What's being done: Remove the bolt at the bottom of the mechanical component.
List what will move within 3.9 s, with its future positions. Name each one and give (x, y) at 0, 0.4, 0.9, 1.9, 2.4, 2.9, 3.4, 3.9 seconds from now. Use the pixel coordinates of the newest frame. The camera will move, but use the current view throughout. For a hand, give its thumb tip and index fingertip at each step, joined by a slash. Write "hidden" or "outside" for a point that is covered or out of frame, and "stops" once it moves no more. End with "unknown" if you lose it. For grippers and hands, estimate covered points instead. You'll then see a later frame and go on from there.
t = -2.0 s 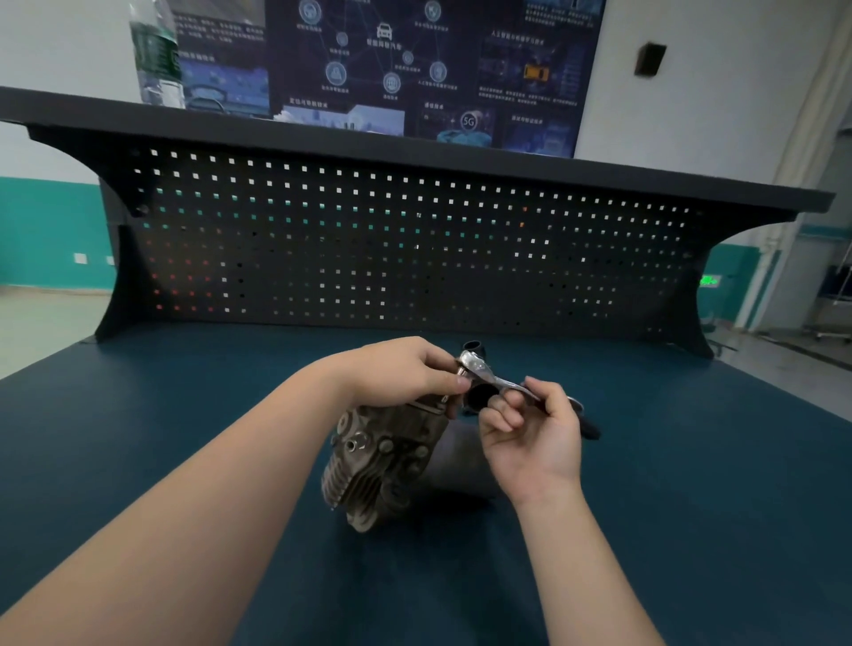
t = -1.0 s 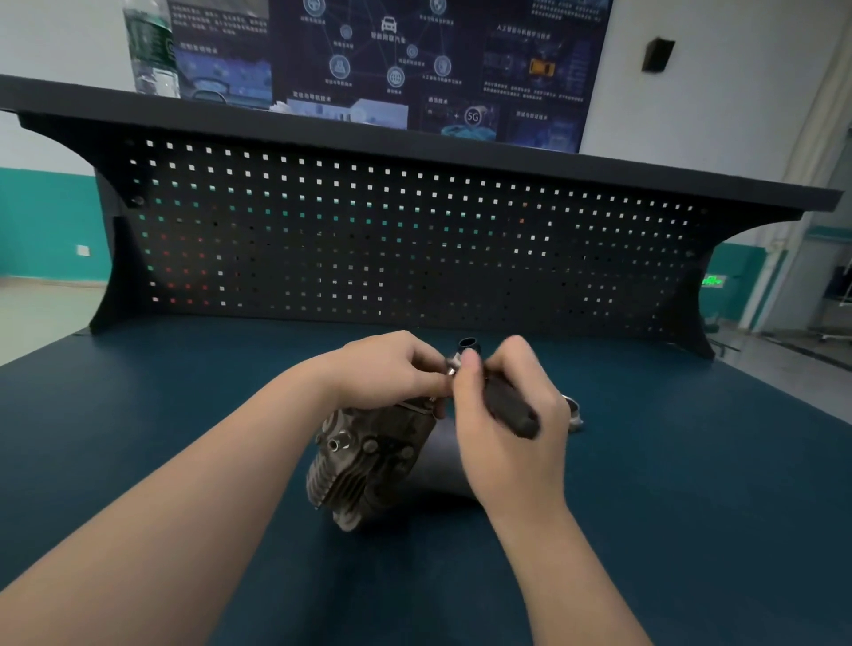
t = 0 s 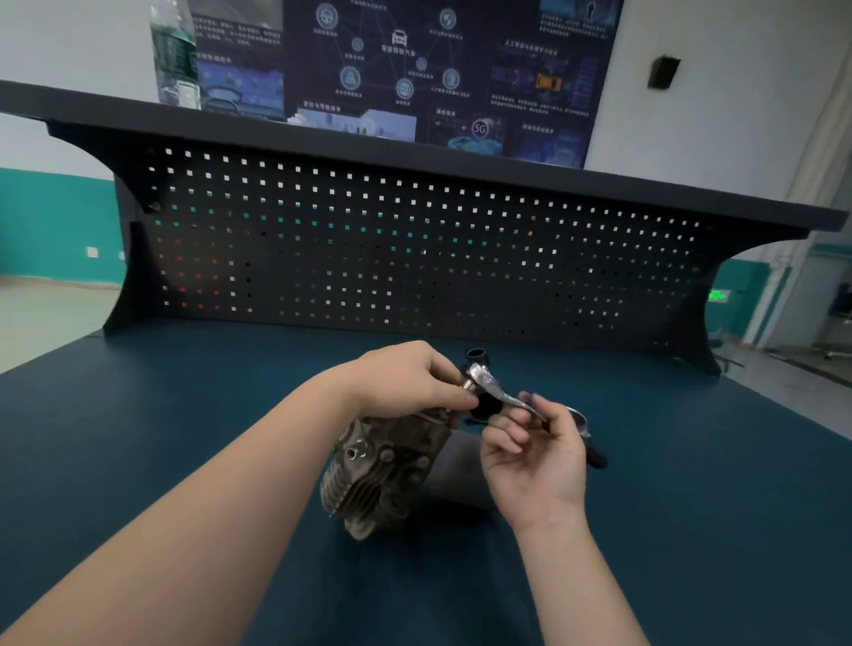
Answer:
ratchet wrench with black handle: (526, 409) (526, 405) (499, 381) (541, 411) (526, 403) (540, 408) (530, 406) (536, 417)
left hand: (480, 401)/(469, 419) (485, 393)/(478, 412) (475, 393)/(469, 416) (483, 389)/(485, 406) (479, 390)/(461, 415) (481, 387)/(471, 408) (475, 377)/(455, 401) (476, 384)/(469, 411)
right hand: (529, 396)/(528, 404) (507, 363)/(514, 399) (481, 356)/(493, 382) (514, 378)/(517, 407) (517, 392)/(519, 402) (525, 386)/(541, 414) (514, 383)/(515, 395) (527, 380)/(521, 417)

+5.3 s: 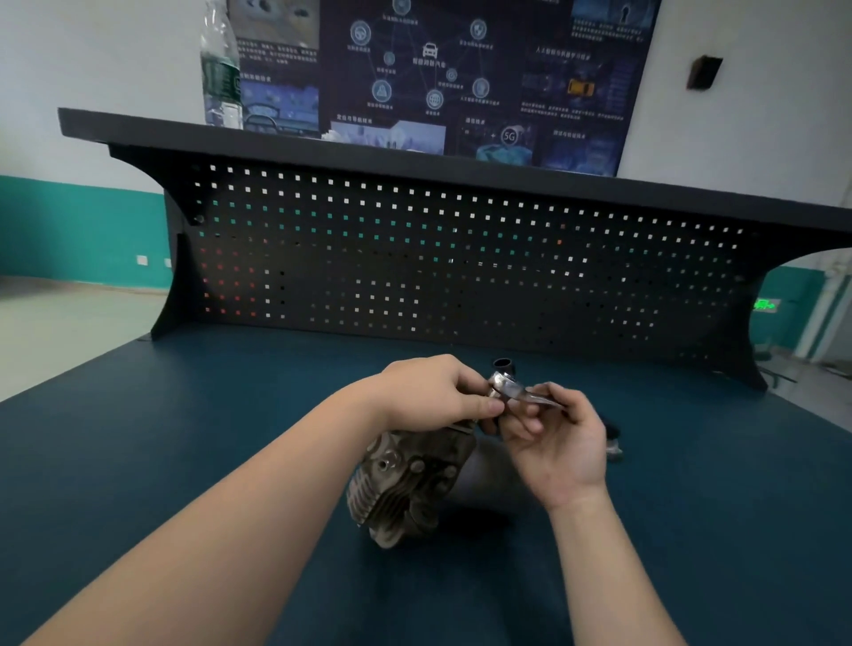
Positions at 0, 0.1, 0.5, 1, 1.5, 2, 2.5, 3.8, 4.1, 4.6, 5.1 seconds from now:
metal compressor assembly with gray cylinder: (430, 473) (430, 472) (432, 472) (431, 471) (438, 472) (434, 474) (441, 477) (445, 469) (443, 469) (436, 498) (427, 476)
ratchet wrench with black handle: (549, 402) (549, 404) (566, 424) (563, 432) (599, 423) (523, 447) (547, 382) (587, 475) (601, 495) (597, 483) (597, 483)
left hand: (503, 399)/(497, 421) (500, 394)/(488, 417) (510, 401)/(510, 417) (497, 416)/(495, 420) (477, 415)/(483, 423) (484, 423)/(469, 425) (484, 440)/(465, 410) (475, 441)/(469, 407) (474, 438)/(470, 368) (466, 480)/(482, 327) (492, 427)/(478, 322)
right hand: (547, 385)/(540, 397) (539, 385)/(532, 394) (538, 387)/(530, 407) (544, 399)/(535, 410) (595, 361)/(586, 396) (454, 409)/(467, 429) (497, 371)/(505, 388) (598, 477)/(570, 461) (618, 506)/(575, 496) (422, 441)/(416, 389) (418, 488)/(413, 386)

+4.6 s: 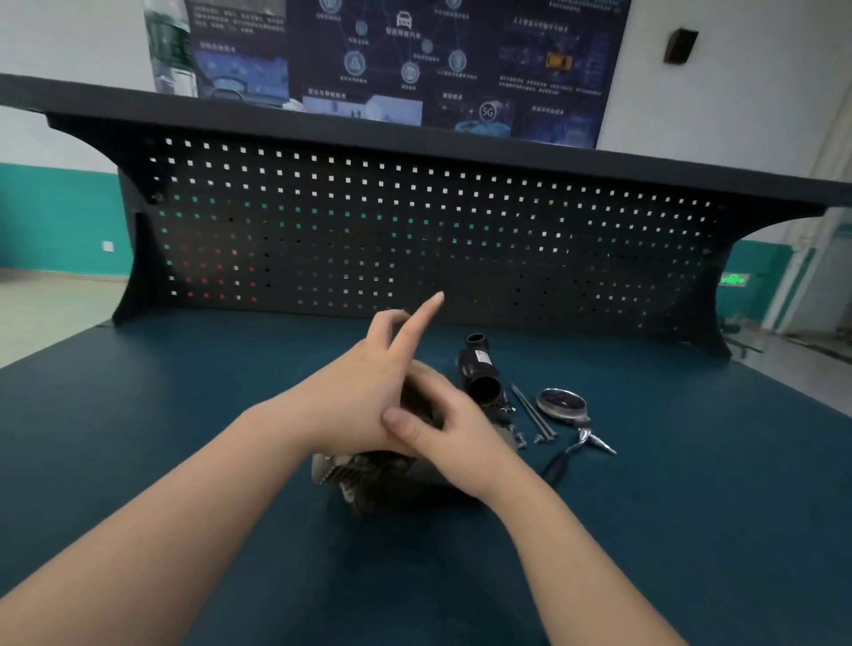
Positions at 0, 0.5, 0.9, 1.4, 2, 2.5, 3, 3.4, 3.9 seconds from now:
metal compressor assembly with gray cylinder: (397, 466) (389, 446) (406, 439) (419, 439) (421, 446) (422, 456) (425, 413) (385, 404) (371, 405)
flat gray metal cover plate: (401, 378) (393, 378) (386, 379) (589, 402) (577, 462) (583, 472) stops
left hand: (429, 449)/(439, 295) (452, 395)/(439, 292) (404, 434)/(373, 326) (402, 464)/(381, 370) (401, 463)/(381, 376) (402, 494)/(379, 393) (397, 503)/(368, 389) (380, 471)/(358, 423) (352, 477)/(337, 389)
right hand: (382, 411)/(376, 361) (383, 458)/(375, 358) (387, 403)/(385, 354) (571, 413)/(592, 402) (569, 483)/(584, 444) (474, 411)/(417, 433) (450, 345)/(480, 362) (357, 348)/(420, 350) (336, 379)/(395, 351)

